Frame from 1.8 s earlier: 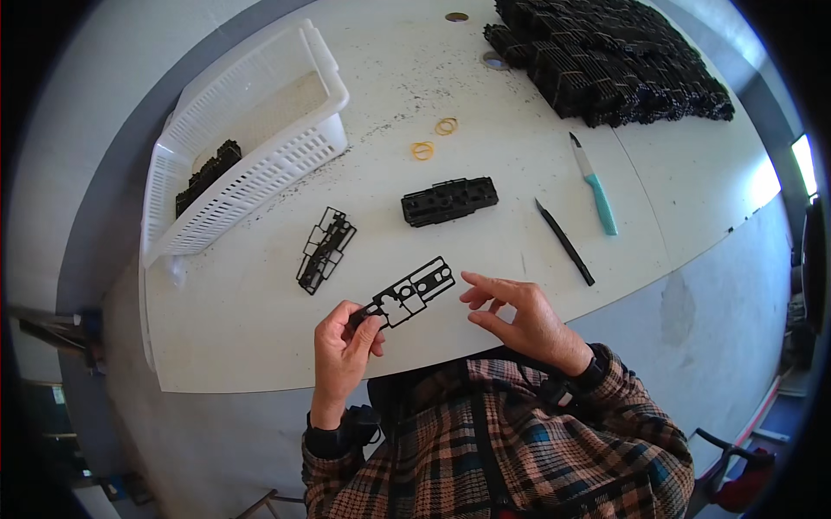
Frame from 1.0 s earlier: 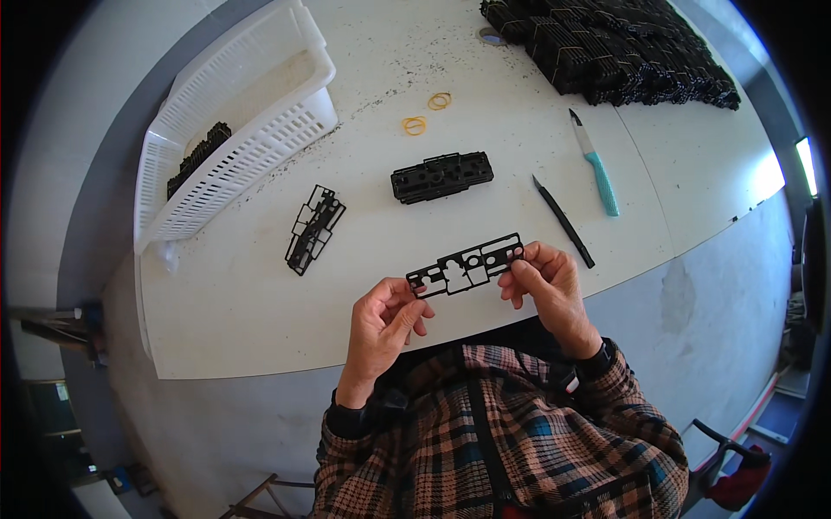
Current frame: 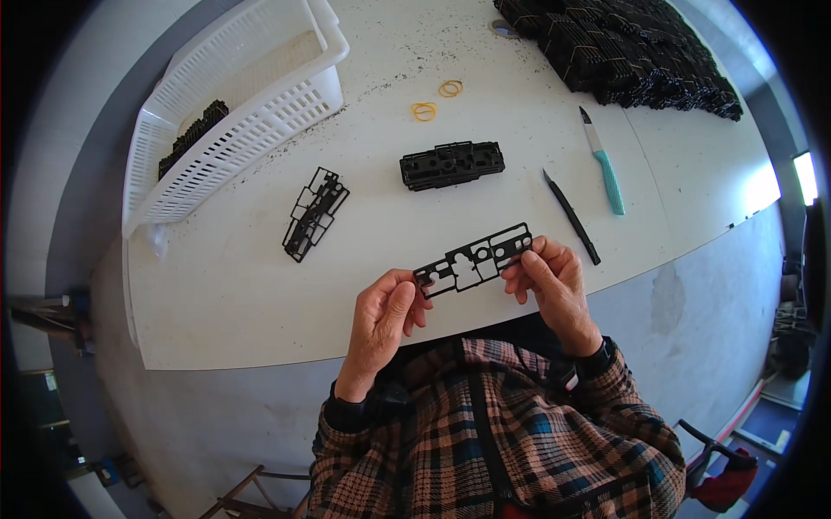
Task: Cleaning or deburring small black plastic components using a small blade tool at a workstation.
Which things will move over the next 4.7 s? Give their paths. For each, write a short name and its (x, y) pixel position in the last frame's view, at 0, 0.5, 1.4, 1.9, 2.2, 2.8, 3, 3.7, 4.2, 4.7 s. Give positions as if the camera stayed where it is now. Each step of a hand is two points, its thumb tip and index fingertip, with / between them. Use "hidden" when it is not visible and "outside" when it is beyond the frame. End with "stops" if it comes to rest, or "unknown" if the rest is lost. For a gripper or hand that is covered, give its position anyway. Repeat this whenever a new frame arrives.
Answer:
black plastic frame piece: (473, 261) (474, 271) (452, 272) (450, 246) (448, 244) (439, 233) (434, 227) (448, 219) (423, 223) (440, 221)
slim black blade tool: (571, 217) (571, 217) (571, 217) (571, 217) (564, 213) (556, 199) (558, 200) (554, 188) (549, 186) (558, 193)
left hand: (409, 282)/(427, 285) (419, 279)/(424, 266) (448, 287)/(447, 279) (450, 259)/(439, 267) (449, 256)/(439, 263) (440, 239)/(435, 244) (436, 235)/(430, 240) (445, 240)/(436, 240) (427, 227)/(416, 232) (443, 235)/(434, 236)
right hand: (527, 249)/(518, 263) (524, 253)/(516, 264) (499, 277)/(481, 291) (577, 235)/(578, 217) (567, 233)/(574, 211) (559, 212)/(567, 197) (559, 211)/(567, 196) (558, 191)/(557, 191) (549, 197)/(552, 183) (559, 202)/(567, 184)

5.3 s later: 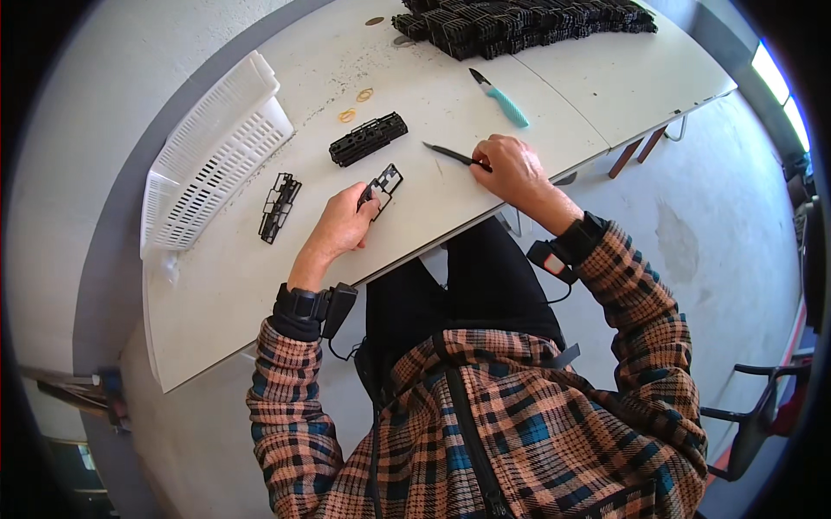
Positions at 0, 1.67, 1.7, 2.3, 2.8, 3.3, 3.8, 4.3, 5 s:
black plastic frame piece: (378, 193) (387, 188) (387, 188) (385, 184) (389, 185) (387, 184) (373, 191) (380, 191) (365, 180)
slim black blade tool: (460, 157) (414, 170) (414, 170) (411, 170) (411, 167) (404, 167) (425, 170) (415, 167) (406, 173)
left hand: (378, 203)/(373, 209) (377, 208)/(374, 204) (377, 207)/(374, 204) (379, 200)/(374, 197) (381, 204)/(378, 198) (380, 201)/(375, 196) (368, 202)/(363, 203) (374, 204)/(368, 206) (364, 182)/(359, 179)
right hand: (475, 165)/(481, 159) (461, 207)/(418, 171) (461, 207)/(418, 171) (452, 199)/(418, 173) (450, 202)/(416, 170) (444, 193)/(418, 168) (461, 200)/(440, 179) (452, 198)/(432, 180) (442, 204)/(422, 184)

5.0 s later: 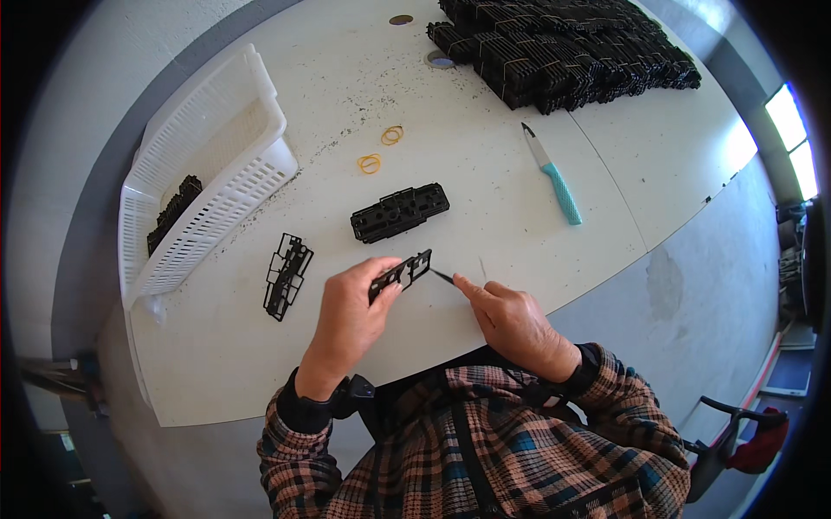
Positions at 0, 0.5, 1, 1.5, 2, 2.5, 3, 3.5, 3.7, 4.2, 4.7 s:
black plastic frame piece: (400, 275) (411, 279) (413, 284) (412, 283) (413, 285) (414, 286) (413, 292) stops
slim black blade tool: (452, 280) (451, 304) (441, 308) stops
left hand: (399, 278)/(392, 271) (414, 271)/(400, 277) stops
right hand: (478, 300)/(459, 274) (482, 324)/(458, 300) (477, 335)/(450, 304) (476, 333)/(450, 303) (474, 332)/(452, 302) (477, 340)/(449, 306) stops

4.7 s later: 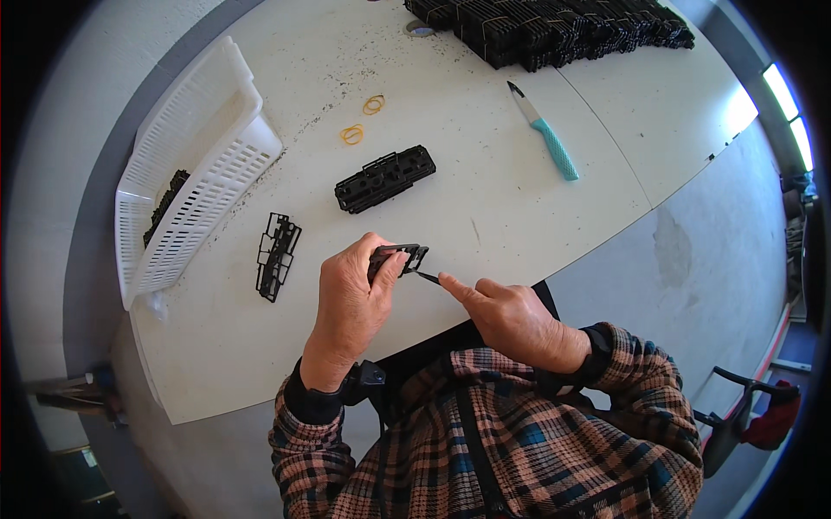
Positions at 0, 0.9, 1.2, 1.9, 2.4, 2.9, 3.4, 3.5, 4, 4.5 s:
slim black blade tool: (436, 280) (438, 278) (435, 278) (435, 280) (434, 282) (435, 279) (449, 266) (449, 265) hidden hidden
right hand: (481, 306)/(447, 273) (479, 305)/(447, 273) (480, 306)/(445, 273) (482, 308)/(445, 277) (479, 312)/(443, 278) (481, 315)/(445, 276) (483, 303)/(456, 264) (480, 302)/(458, 261) (440, 289)/(430, 273) (447, 283)/(442, 274)

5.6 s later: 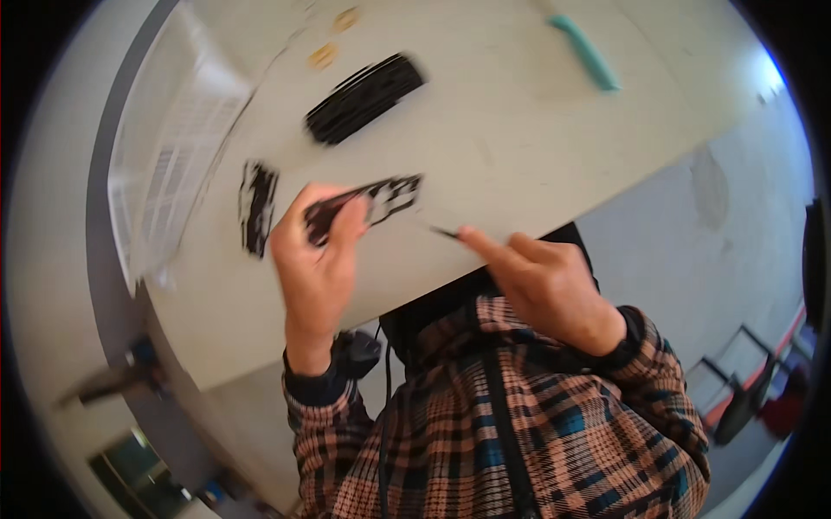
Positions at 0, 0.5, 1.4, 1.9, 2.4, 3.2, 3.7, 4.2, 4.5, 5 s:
black plastic frame piece: (365, 208) (360, 193) (363, 203) (371, 205) (376, 207) stops
slim black blade tool: (456, 236) (482, 229) (450, 220) (435, 222) stops
left hand: (355, 200)/(350, 207) (360, 188)/(358, 195) (364, 189)/(355, 208) (376, 194)/(365, 205) (381, 197)/(370, 204) stops
right hand: (504, 270)/(468, 231) (510, 245)/(470, 219) (496, 235)/(458, 207) (491, 255)/(444, 214) (495, 243)/(449, 212) (497, 249)/(450, 216) (495, 251)/(452, 214) (492, 253)/(440, 219) stops

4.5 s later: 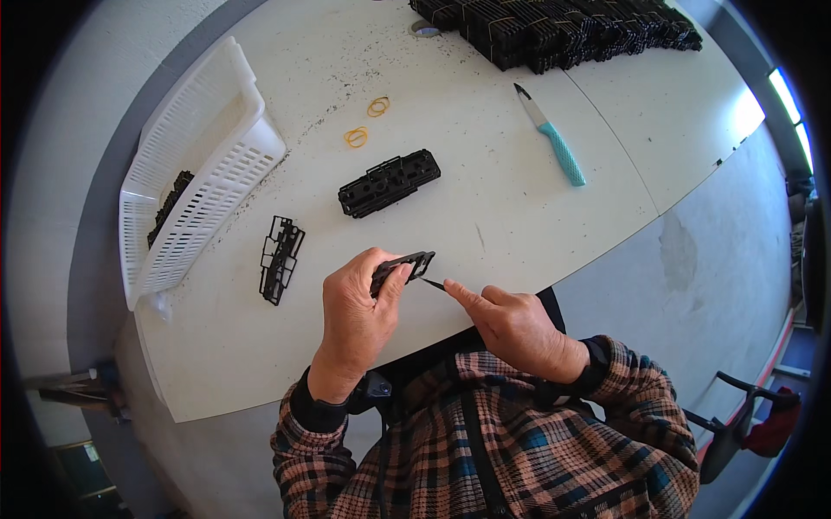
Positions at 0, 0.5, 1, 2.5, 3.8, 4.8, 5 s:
black plastic frame piece: (404, 270) (402, 269) (402, 270) (415, 288) hidden (407, 288) (399, 294)
slim black blade tool: (441, 287) (441, 285) (444, 286) (462, 281) (467, 277) (460, 286) (460, 286)
left hand: (407, 267)/(397, 266) (407, 263)/(397, 265) (406, 267)/(396, 265) (416, 290)/(405, 283) unknown
right hand: (482, 309)/(450, 278) (486, 311)/(449, 281) (487, 316)/(450, 283) (487, 296)/(464, 271) (489, 294)/(463, 261) (480, 301)/(461, 276) (479, 301)/(461, 274)

